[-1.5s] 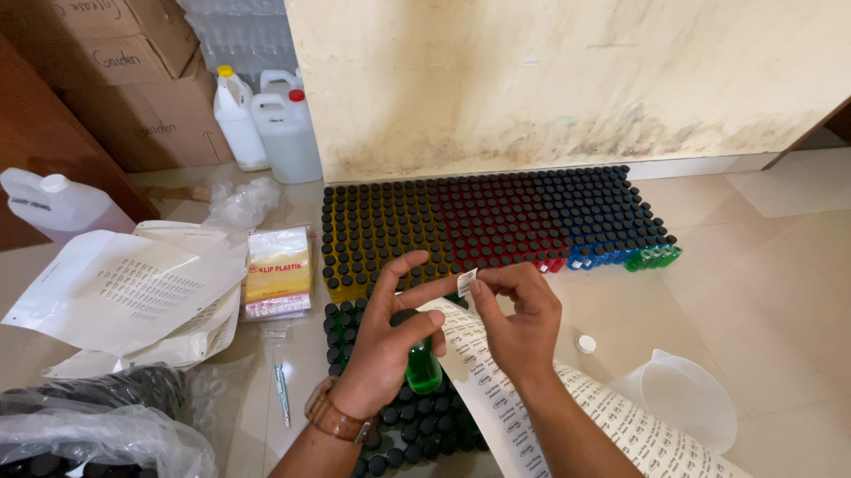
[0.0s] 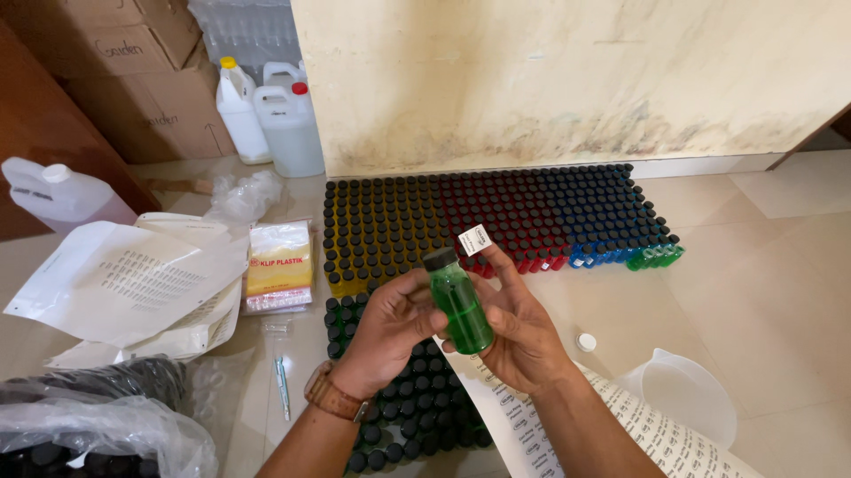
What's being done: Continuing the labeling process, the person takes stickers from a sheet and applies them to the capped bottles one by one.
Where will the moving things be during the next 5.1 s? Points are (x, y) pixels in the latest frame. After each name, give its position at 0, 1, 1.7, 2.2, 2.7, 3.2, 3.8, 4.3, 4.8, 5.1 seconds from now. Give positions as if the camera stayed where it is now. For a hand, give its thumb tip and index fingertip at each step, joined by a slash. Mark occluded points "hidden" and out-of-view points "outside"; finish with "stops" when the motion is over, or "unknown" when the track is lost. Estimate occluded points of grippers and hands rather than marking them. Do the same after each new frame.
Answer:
small green bottle with black cap: (459, 303) (452, 291) stops
small white label sticker: (475, 240) (466, 309) (465, 310) (465, 309) (467, 310) (460, 303) (471, 307) stops
left hand: (452, 311)/(459, 273) (453, 302)/(448, 273) (456, 305)/(448, 272) (455, 307)/(442, 271) (455, 306)/(444, 273) (449, 294)/(439, 262) (451, 296)/(435, 260) (458, 300)/(446, 266) stops
right hand: (484, 313)/(478, 242) (472, 308)/(493, 246) (468, 312)/(499, 245) (468, 312)/(499, 246) (468, 311)/(501, 250) (468, 303)/(467, 300) (474, 305)/(487, 262) (469, 307)/(505, 244) stops

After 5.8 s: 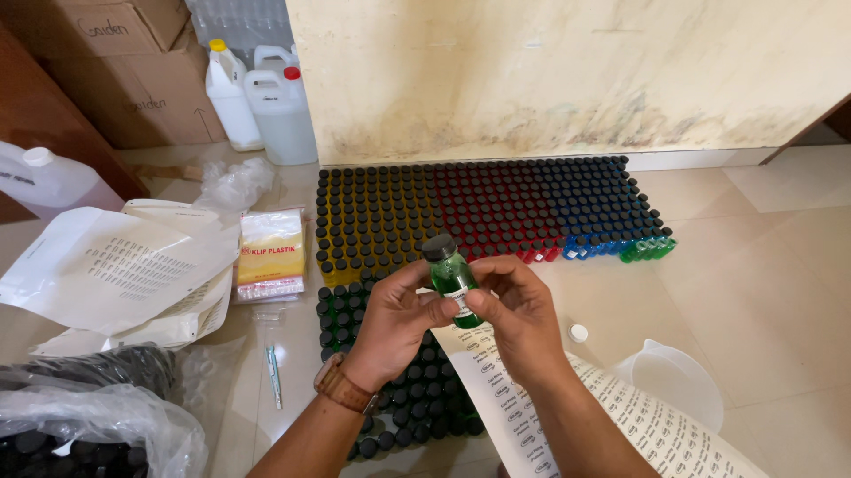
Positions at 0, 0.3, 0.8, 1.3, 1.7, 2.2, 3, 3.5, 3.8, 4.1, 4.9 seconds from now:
small green bottle with black cap: (453, 280) (443, 281) (369, 312) hidden hidden hidden hidden hidden hidden hidden hidden
small green bottle with black cap: hidden hidden hidden hidden hidden hidden hidden (389, 369) (384, 456) (418, 432) (415, 353)
sheet of printed stickers: (558, 406) (558, 406) (558, 406) (558, 406) (558, 406) (558, 406) (558, 406) (558, 406) (636, 431) (618, 441) (545, 383)
small white label sticker: (460, 303) (451, 299) (381, 324) hidden hidden hidden hidden hidden hidden hidden hidden
left hand: (460, 298)/(454, 262) (451, 299)/(443, 266) (376, 329)/(373, 295) (379, 423)/(391, 408) (387, 419)/(391, 419) (391, 423)/(391, 415) (400, 419)/(402, 408) (396, 370)/(391, 363) (416, 396)/(414, 428) (442, 372)/(451, 390) (448, 315)/(453, 307)
right hand: (462, 294)/(473, 265) (481, 281)/(474, 267) (485, 316)/(484, 296) (521, 309)/(520, 294) (517, 309)/(516, 293) (512, 307)/(510, 292) (497, 306)/(493, 290) (487, 305)/(484, 290) (475, 307)/(476, 294) (459, 305)/(460, 296) (459, 320)/(466, 315)

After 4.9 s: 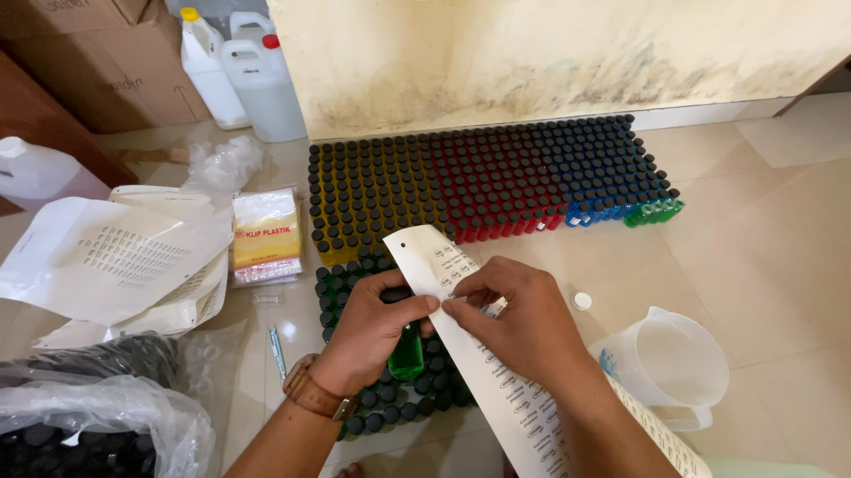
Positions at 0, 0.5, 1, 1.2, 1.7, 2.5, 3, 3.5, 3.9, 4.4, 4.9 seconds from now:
small green bottle with black cap: (404, 339) (404, 321) (403, 311) (405, 320) (403, 319) (406, 315) (364, 255) (420, 274) (421, 302) (420, 307) (412, 285)
sheet of printed stickers: (532, 378) (520, 375) (514, 378) (504, 378) (503, 378) (501, 371) (524, 396) (550, 453) stops
small white label sticker: hidden hidden hidden hidden hidden (464, 273) (477, 245) (472, 238) (461, 236) (464, 252) (455, 212)
left hand: (437, 298)/(443, 289) (445, 280)/(448, 264) (449, 274)/(453, 258) (450, 278)/(450, 264) (449, 276)/(450, 264) (438, 274)/(445, 253) (385, 243)/(361, 214) (445, 264)/(442, 211) (443, 267)/(440, 200) (445, 270)/(442, 201) (384, 216)/(401, 191)
right hand: (446, 304)/(454, 299) (448, 282)/(455, 283) (457, 276)/(458, 283) (462, 270)/(459, 275) (450, 278)/(455, 277) (470, 264)/(464, 267) (490, 241)/(482, 246) (482, 231)/(477, 238) (470, 234)/(468, 228) (467, 244)/(464, 233) (425, 309)/(469, 205)

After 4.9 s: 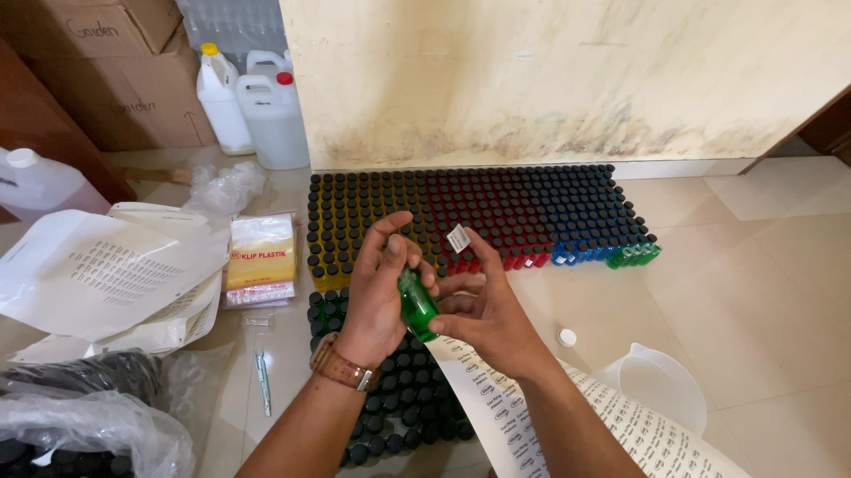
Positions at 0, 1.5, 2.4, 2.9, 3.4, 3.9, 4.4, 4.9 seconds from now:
small green bottle with black cap: (416, 304) (448, 267) (453, 271) (456, 271) (458, 271) (464, 276) (460, 277) (381, 292)
small white label sticker: (459, 239) (467, 289) (467, 288) (468, 287) (470, 290) (467, 295) (465, 294) (387, 303)
left hand: (396, 238)/(411, 218) (446, 272)/(446, 242) (457, 280)/(455, 247) (457, 281)/(456, 248) (461, 285)/(460, 247) (469, 298)/(471, 253) (461, 288)/(464, 256) (390, 296)/(376, 257)
right hand: (429, 326)/(471, 234) (474, 287)/(491, 230) (470, 287)/(509, 221) (471, 288)/(513, 221) (466, 290)/(515, 223) (470, 294)/(496, 234) (481, 274)/(472, 249) (463, 323)/(460, 288)

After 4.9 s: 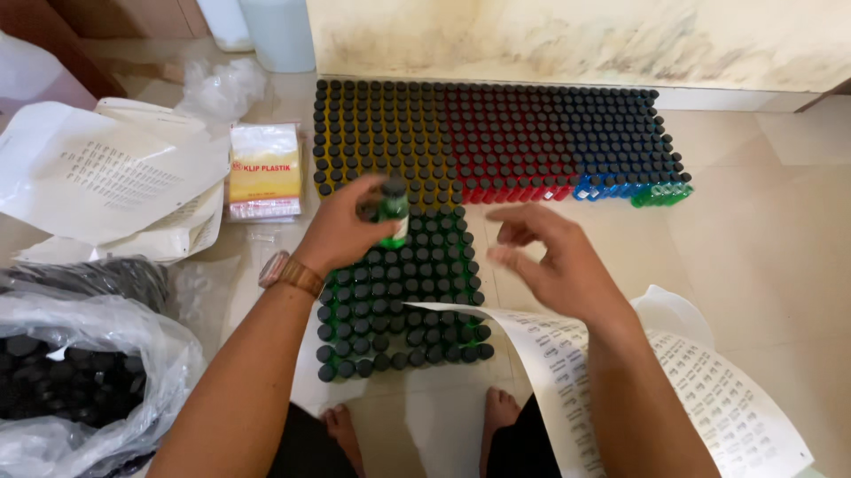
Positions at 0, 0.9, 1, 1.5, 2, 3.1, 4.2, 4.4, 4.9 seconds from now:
small green bottle with black cap: (394, 216) (402, 327) hidden hidden hidden hidden hidden hidden hidden
small green bottle with black cap: hidden hidden hidden hidden hidden hidden (410, 323) (432, 341) (443, 312)
sheet of printed stickers: (632, 392) (638, 359) (634, 348) (622, 341) (619, 321) (621, 325) (602, 353) (592, 356) (573, 386)
left hand: (404, 222)/(389, 176) (396, 346)/(403, 322) (400, 350)/(405, 325) (397, 358)/(406, 339) (390, 360)/(393, 348) (420, 327)/(407, 327) (446, 275)/(440, 257) (475, 304)/(467, 270) (483, 348)/(492, 327)
right hand: (487, 256)/(485, 217) (510, 287)/(500, 242) (509, 286)/(498, 240) (507, 286)/(498, 242) (501, 291)/(492, 245) (492, 289)/(480, 240) (440, 335)/(457, 317) (728, 279)/(663, 258) (517, 325)/(498, 269)

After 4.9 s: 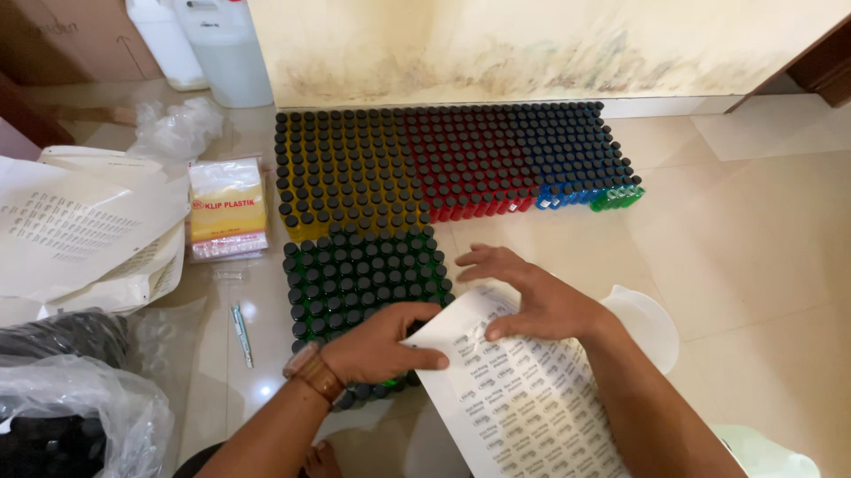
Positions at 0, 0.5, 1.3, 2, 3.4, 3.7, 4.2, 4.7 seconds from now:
small green bottle with black cap: (414, 332) (411, 354) (427, 402) (431, 378) (453, 350) stops
sheet of printed stickers: (532, 392) (521, 370) (553, 324) (553, 349) (562, 367) (561, 366) (558, 373) (556, 361)
left hand: (454, 363)/(462, 341) (451, 327)/(456, 324) (475, 387)/(485, 375) (481, 364)/(486, 364) (474, 375)/(451, 366) (472, 375)/(456, 364) (475, 378)/(458, 369) (472, 376)/(446, 363)
right hand: (485, 336)/(463, 284) (489, 309)/(499, 301) (525, 327)/(526, 338) (490, 365)/(499, 363) (493, 366)/(497, 374) (497, 370)/(497, 377) (492, 372)/(497, 379) (511, 369)/(512, 378)

